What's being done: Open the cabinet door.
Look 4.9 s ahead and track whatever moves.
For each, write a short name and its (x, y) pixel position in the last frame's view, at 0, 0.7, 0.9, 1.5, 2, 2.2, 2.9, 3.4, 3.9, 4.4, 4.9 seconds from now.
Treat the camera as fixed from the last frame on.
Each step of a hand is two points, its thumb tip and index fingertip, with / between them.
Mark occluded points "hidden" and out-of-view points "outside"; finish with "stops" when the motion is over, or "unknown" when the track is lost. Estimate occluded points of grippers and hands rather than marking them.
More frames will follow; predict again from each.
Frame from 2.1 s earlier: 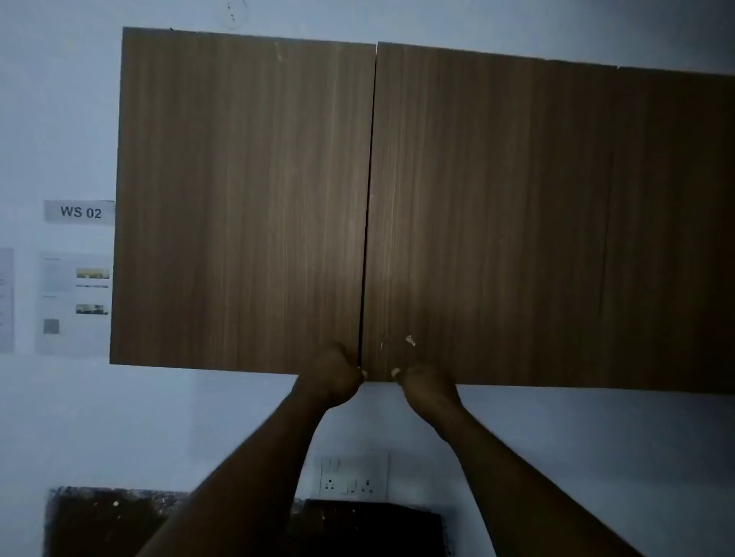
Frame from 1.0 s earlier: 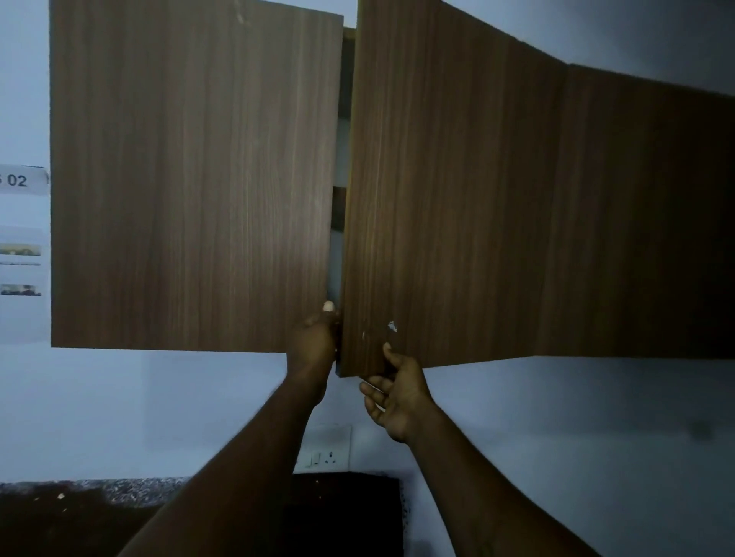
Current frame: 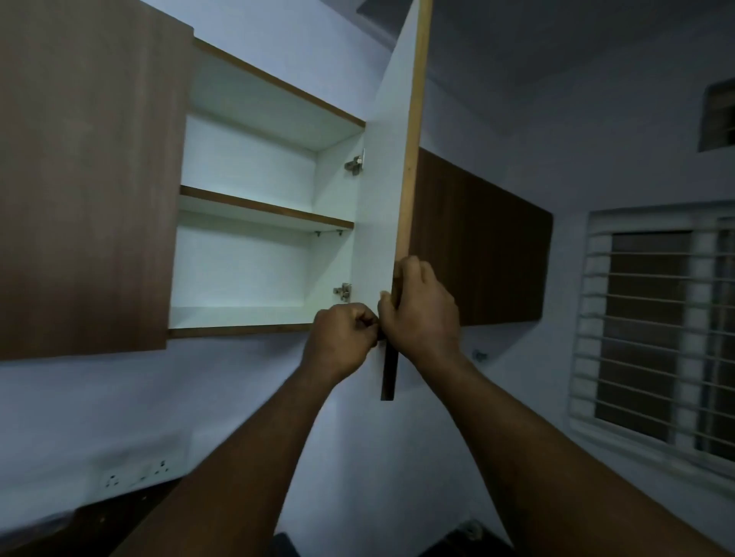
wooden cabinet door: (385, 195) (446, 225) (447, 225) (374, 251) stops
wooden cabinet door: (90, 178) (90, 178) (90, 178) (90, 178) (32, 172) (55, 173) (53, 163) outside outside hidden hidden
left hand: (378, 330)/(382, 332) (454, 360)/(457, 318) (446, 355)/(454, 318) (290, 355)/(296, 352) (158, 336)/(172, 308) (175, 323)/(186, 292) (193, 309)/(155, 314) outside unknown
right hand: (384, 290)/(397, 275) (505, 351)/(493, 332) (492, 345)/(484, 336) (337, 342)/(343, 349) (190, 343)/(193, 340) (171, 336)/(175, 336) (167, 333)/(151, 341) outside unknown

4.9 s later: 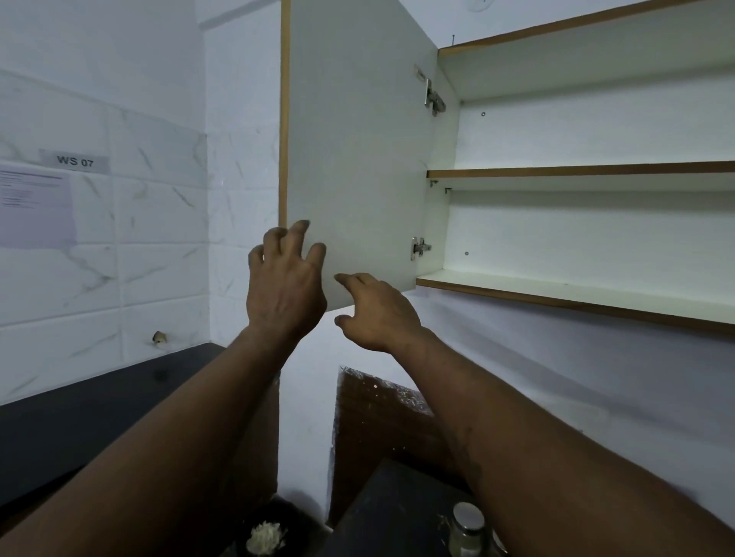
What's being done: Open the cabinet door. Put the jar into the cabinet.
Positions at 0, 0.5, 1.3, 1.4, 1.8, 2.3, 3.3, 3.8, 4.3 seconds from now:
wooden cabinet door: (356, 149) (348, 170) (348, 170) hidden hidden hidden hidden hidden hidden
grey-lidded jar of dark spice: hidden outside outside outside outside outside (715, 503) outside outside
left hand: (299, 285)/(310, 252) (451, 339)/(451, 314) outside/(680, 512) outside/(685, 542) outside outside outside/(695, 458) outside outside
right hand: (337, 315)/(338, 270) (489, 352)/(494, 322) outside outside outside outside (703, 534)/outside outside outside

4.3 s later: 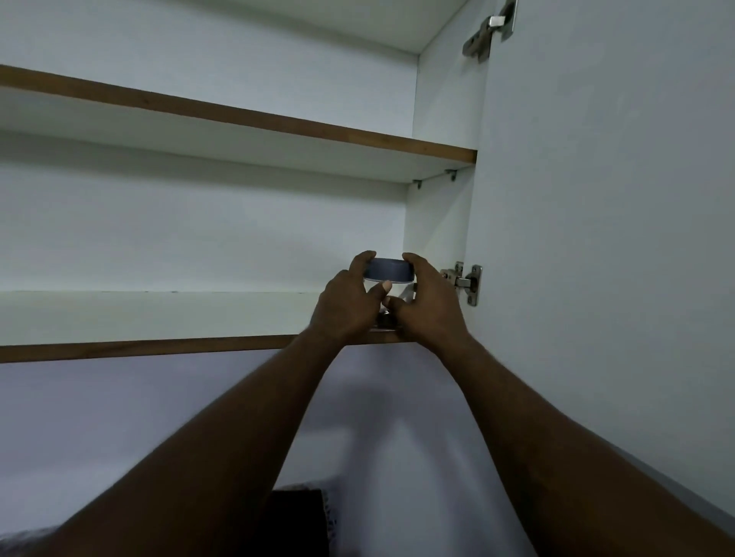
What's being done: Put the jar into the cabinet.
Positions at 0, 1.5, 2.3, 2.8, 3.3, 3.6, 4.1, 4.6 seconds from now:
grey-lidded jar of dark spice: (389, 292) hidden hidden (420, 283) stops
grey-lidded jar of yellowish spice: outside outside outside outside (313, 368) (336, 296) (348, 289) (350, 290)
left hand: (386, 280)/(369, 252) outside outside outside (323, 375)/(292, 310) (343, 295)/(314, 251) (356, 306)/(324, 249) (343, 306)/(320, 239)
right hand: (386, 296)/(406, 256) outside outside outside (299, 353)/(335, 325) (324, 278)/(354, 260) (340, 275)/(363, 262) (343, 278)/(366, 243)

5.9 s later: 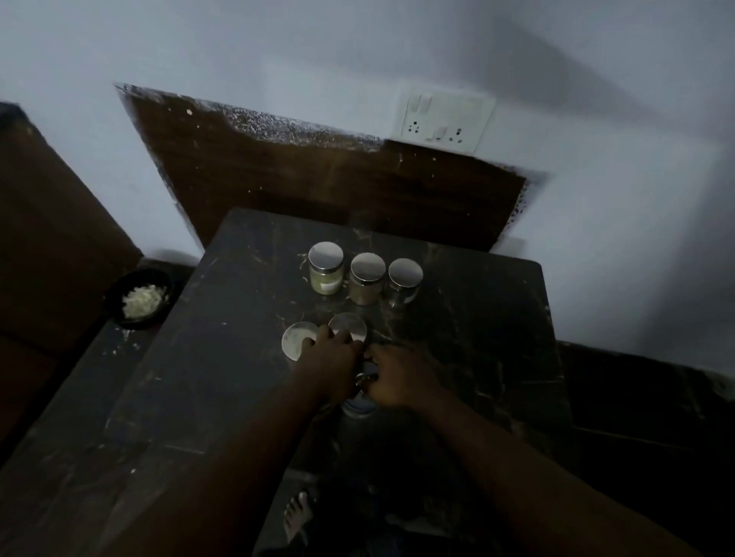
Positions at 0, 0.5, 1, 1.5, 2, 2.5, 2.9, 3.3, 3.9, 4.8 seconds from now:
grey-lidded jar of brown powder with spoon: (362, 393) (365, 396) (447, 293) (602, 113) outside outside outside outside stops
left hand: (358, 384)/(359, 348) (357, 383)/(364, 354) (450, 273)/(440, 244) (586, 112)/(613, 35) outside outside outside outside (344, 311)/(342, 305) (318, 400)/(302, 364)
right hand: (357, 385)/(362, 363) (346, 411)/(362, 356) (432, 302)/(461, 256) (612, 113)/(646, 71) outside outside outside outside (342, 330)/(340, 310) (308, 425)/(317, 375)

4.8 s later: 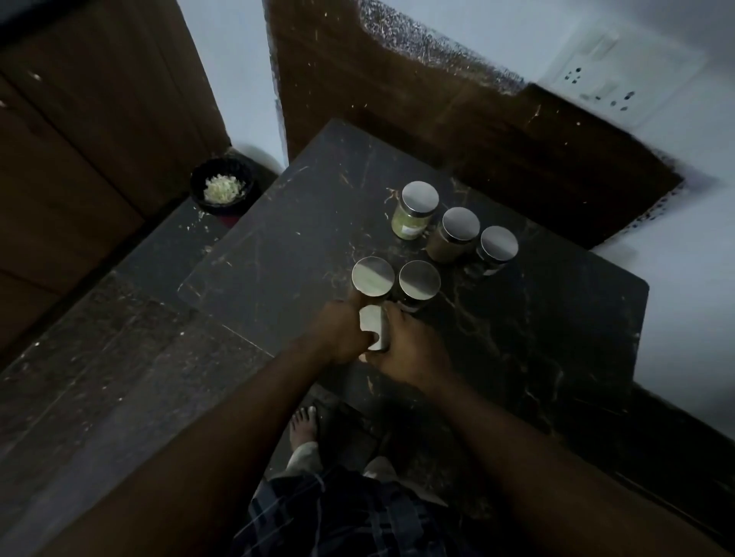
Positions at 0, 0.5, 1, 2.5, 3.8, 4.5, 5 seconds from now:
steel-lidded jar of orange-red powder: (372, 330) (449, 238) hidden outside stops
steel-lidded jar of dried leaves: (372, 280) (372, 280) (372, 280) (372, 280) (372, 281) (576, 46) hidden
left hand: (373, 336)/(366, 296) (467, 217)/(455, 200) unknown
right hand: (358, 356)/(379, 313) (438, 253)/(479, 199) unknown

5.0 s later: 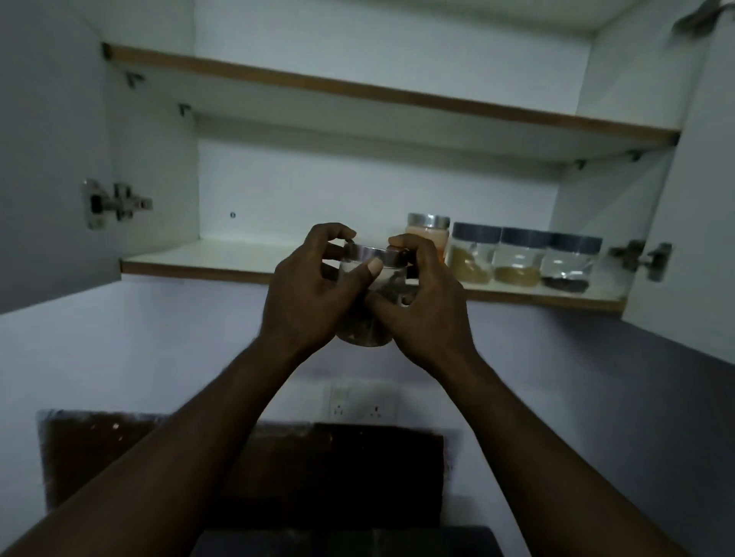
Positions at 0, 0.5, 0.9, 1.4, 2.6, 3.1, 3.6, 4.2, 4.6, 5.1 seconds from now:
steel-lidded jar of dried leaves: (370, 294) (380, 224) (375, 238) (381, 230) stops
steel-lidded jar with white label: hidden hidden hidden hidden outside outside (284, 351) (303, 237) (324, 235) (324, 228)
left hand: (375, 258)/(355, 233) (388, 196)/(368, 179) (383, 220)/(362, 192) (365, 358)/(357, 354) outside outside/(274, 525) (296, 327)/(266, 302) (303, 214)/(296, 187) (329, 221)/(313, 191) (323, 242)/(293, 201)
right hand: (363, 288)/(391, 243) (377, 224)/(394, 200) (376, 238)/(396, 192) (359, 371)/(361, 360) outside outside/(292, 535) (260, 386)/(305, 307) (294, 257)/(319, 195) (321, 249)/(336, 194) (326, 255)/(331, 219)

